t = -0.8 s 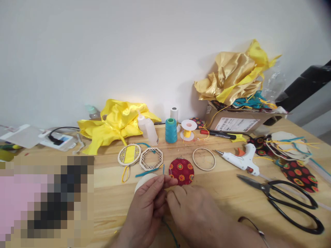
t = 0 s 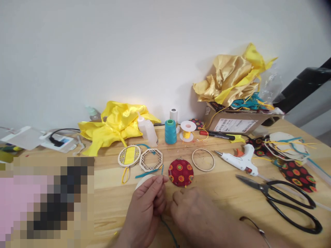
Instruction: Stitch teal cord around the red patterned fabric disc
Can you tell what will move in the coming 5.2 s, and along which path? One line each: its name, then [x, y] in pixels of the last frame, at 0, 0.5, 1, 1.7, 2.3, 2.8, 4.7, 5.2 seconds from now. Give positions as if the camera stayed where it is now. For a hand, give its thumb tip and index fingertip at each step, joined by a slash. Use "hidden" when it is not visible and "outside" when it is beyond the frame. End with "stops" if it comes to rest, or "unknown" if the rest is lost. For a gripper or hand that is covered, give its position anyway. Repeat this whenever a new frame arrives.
long teal cord: [168, 227] [167, 229] [168, 230] [168, 230] [168, 232] [169, 233] [193, 220] [186, 224]
left hand: [165, 176]/[167, 181] [167, 177]/[168, 182] [171, 182]/[173, 189] [170, 182]/[172, 191] [172, 183]/[174, 191] [171, 185]/[175, 195] [165, 177]/[167, 181] [166, 178]/[169, 182]
right hand: [178, 218]/[177, 218] [170, 183]/[167, 178] [175, 175]/[175, 181] [170, 182]/[168, 181] [170, 176]/[174, 184] [171, 181]/[174, 184] unknown

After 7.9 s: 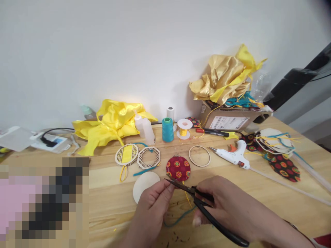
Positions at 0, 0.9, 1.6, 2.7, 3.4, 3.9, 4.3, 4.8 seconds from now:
long teal cord: [178, 220] [182, 217] [178, 222] [182, 217] [180, 216] [179, 218] [178, 216] [168, 219]
black scissors: [204, 203] [254, 189] stops
left hand: [176, 183]/[182, 184] [149, 170]/[170, 171] [157, 176]/[175, 171] [165, 179]/[168, 186] [162, 176]/[164, 183] [164, 177]/[166, 182] [159, 173]/[164, 178] [163, 175]/[165, 183]
right hand: [194, 217]/[207, 218] [258, 192]/[253, 192] [170, 189]/[171, 198] [183, 174]/[183, 180] [180, 174]/[179, 181] [186, 22]/[176, 48] unknown

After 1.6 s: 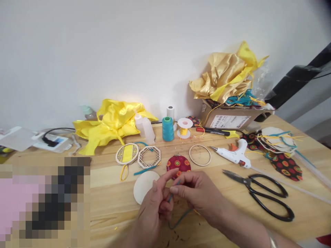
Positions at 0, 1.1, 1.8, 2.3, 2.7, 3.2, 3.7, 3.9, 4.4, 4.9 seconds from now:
long teal cord: [178, 221] [182, 216] [181, 215] [180, 217] [178, 215] [169, 218] [170, 217] [170, 216] [173, 216] [177, 217]
left hand: [157, 176]/[176, 170] [166, 178]/[169, 185] [162, 175]/[164, 182] [164, 176]/[166, 182] [160, 173]/[165, 178] [163, 174]/[166, 183] [166, 174]/[168, 174] [166, 174]/[168, 174] [166, 175]/[167, 177] [173, 183]/[178, 191]
right hand: [170, 188]/[171, 197] [183, 173]/[183, 179] [180, 174]/[180, 180] [186, 19]/[175, 45] unknown

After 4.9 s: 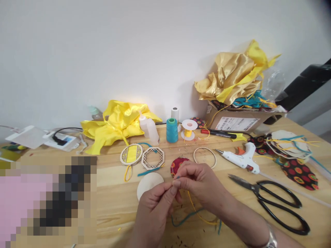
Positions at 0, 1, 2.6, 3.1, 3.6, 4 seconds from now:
long teal cord: [181, 222] [175, 187] [186, 221] [188, 223] [193, 220] [188, 221]
black scissors: [268, 197] [268, 197] [268, 197] [268, 197] [272, 199] [275, 202]
left hand: [177, 187]/[182, 195] [182, 191]/[197, 206] [167, 174]/[169, 176] [167, 173]/[168, 174] [166, 172]/[168, 174] [164, 172]/[167, 175]
right hand: [173, 183]/[176, 187] [197, 167]/[198, 175] unknown

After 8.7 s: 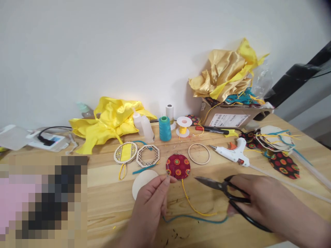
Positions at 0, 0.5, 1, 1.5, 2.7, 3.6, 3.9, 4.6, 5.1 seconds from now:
black scissors: [233, 195] [246, 180] [265, 187] stops
left hand: [167, 177]/[174, 179] [149, 171]/[172, 170] [154, 171]/[170, 167] [170, 177]/[176, 175] [161, 171]/[161, 177] [170, 177]/[174, 186] [168, 176]/[169, 185] [169, 176]/[174, 187] [173, 180]/[178, 187]
right hand: [224, 203]/[231, 202] [240, 181]/[234, 177] [164, 188]/[164, 192] [175, 175]/[175, 183] [185, 170]/[187, 173] [179, 176]/[177, 182] [184, 156]/[182, 163] [173, 180]/[177, 187] [175, 173]/[177, 179]

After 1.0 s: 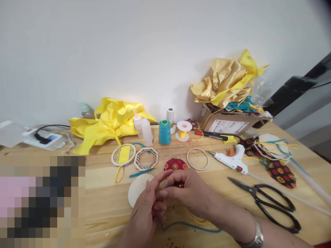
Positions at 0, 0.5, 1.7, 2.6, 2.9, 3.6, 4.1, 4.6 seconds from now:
left hand: [152, 176]/[168, 172] [169, 183]/[174, 180] [159, 175]/[159, 181] [168, 183]/[172, 192] [167, 181]/[167, 191] [168, 181]/[172, 193] [172, 185]/[176, 193] [170, 184]/[174, 194]
right hand: [162, 194]/[162, 198] [174, 180]/[174, 189] [184, 175]/[185, 179] [178, 182]/[175, 187] [183, 161]/[181, 168] [171, 185]/[175, 193] [173, 178]/[175, 185] [172, 174]/[171, 181]

